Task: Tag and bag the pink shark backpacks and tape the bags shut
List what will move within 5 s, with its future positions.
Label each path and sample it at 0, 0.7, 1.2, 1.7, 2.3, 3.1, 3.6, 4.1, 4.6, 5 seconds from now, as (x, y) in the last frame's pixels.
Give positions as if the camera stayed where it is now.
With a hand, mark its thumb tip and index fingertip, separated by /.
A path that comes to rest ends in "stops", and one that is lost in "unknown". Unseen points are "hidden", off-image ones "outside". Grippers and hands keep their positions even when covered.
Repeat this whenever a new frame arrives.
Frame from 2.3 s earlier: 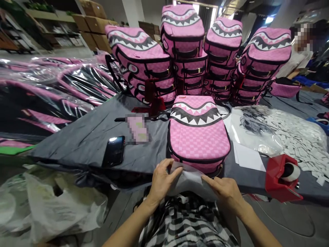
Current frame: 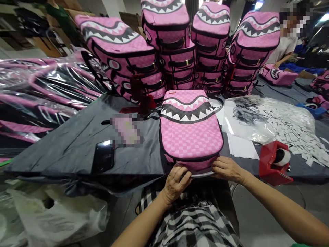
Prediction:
pink shark backpack: (190, 132) (195, 109) (204, 123) (198, 121) (189, 132) (188, 131) (170, 127) (184, 129) (186, 129) (189, 129)
white wrapping sheet: (202, 174) (201, 140) (227, 131) (209, 146) (199, 168) (201, 172) (201, 170) (200, 168) (196, 173) (209, 169)
left hand: (190, 174)/(191, 173) (188, 146)/(192, 132) (201, 139)/(204, 134) (186, 144)/(192, 141) (188, 171)/(185, 170) (191, 172)/(191, 170) (179, 188)/(180, 197) (188, 176)/(183, 178) (181, 182)/(187, 182) (204, 168)/(197, 176)
right hand: (212, 175)/(213, 171) (224, 137)/(232, 128) (246, 124)/(253, 129) (230, 141)/(229, 147) (215, 159)/(209, 163) (215, 163)/(207, 168) unknown

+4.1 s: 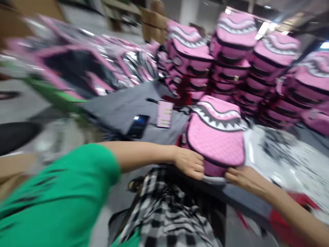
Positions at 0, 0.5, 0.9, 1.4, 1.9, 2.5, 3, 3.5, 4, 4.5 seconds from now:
pink shark backpack: (215, 137) (213, 138) (215, 138) (221, 142) (220, 141) (212, 136) (215, 138) (219, 139) (222, 137) (215, 134)
white wrapping sheet: (214, 180) (207, 182) (221, 186) (228, 185) (229, 182) (218, 177) (210, 178) (223, 178) (233, 181) (235, 179)
left hand: (202, 181)/(197, 180) (193, 182)/(197, 186) (217, 182)/(206, 186) (219, 190)/(210, 182) (217, 187)/(214, 184) (212, 182)/(208, 181) (208, 177)/(206, 175) (234, 174)/(222, 187) (231, 187)/(219, 188) (222, 185)/(220, 187)
right hand: (221, 172)/(222, 175) (228, 187)/(221, 188) (238, 184)/(228, 186) unknown

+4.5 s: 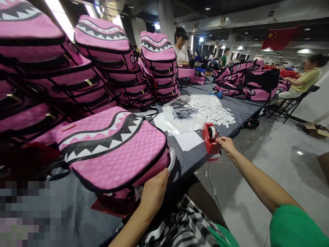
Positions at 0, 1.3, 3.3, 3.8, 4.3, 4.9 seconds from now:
pink shark backpack: (116, 152) (128, 149) (130, 151) (150, 151) (140, 156) (131, 161)
white wrapping sheet: (171, 159) (169, 161) (165, 172) hidden hidden (161, 207)
left hand: (167, 175)/(169, 177) (172, 170)/(171, 170) (143, 191)/(146, 188) (125, 176)/(98, 175) (99, 199)/(131, 176) (126, 230)/(139, 225)
right hand: (214, 137)/(217, 142) (163, 172)/(164, 175) (166, 158)/(173, 155) unknown

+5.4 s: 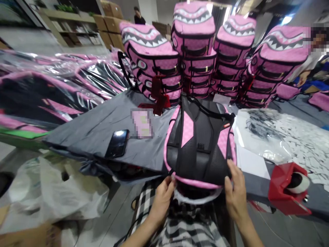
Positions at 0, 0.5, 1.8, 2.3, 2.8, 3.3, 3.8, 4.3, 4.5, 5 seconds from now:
pink shark backpack: (199, 145) (198, 152) (196, 148) (191, 138) (194, 137) (197, 141) (196, 136) (195, 137) (198, 132) (196, 138)
left hand: (175, 178)/(178, 181) (171, 183)/(159, 188) (167, 102)/(163, 103) (166, 83)/(166, 90) (194, 86)/(188, 95) (211, 111)/(215, 107) (222, 123)/(222, 125) (229, 124)/(235, 119) (245, 116)/(250, 114) unknown
right hand: (226, 178)/(228, 161) (205, 170)/(198, 156) (168, 109)/(170, 113) (170, 96)/(166, 92) unknown

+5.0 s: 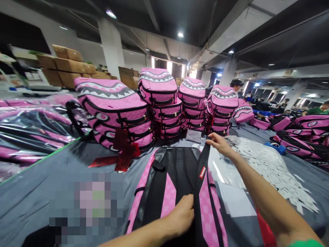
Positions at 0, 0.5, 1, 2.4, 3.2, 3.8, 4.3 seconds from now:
right hand: (204, 141)/(208, 140) (182, 154)/(184, 148) (183, 155)/(180, 151) (189, 155)/(185, 147) (172, 205)/(170, 191) (180, 185)/(174, 178) outside

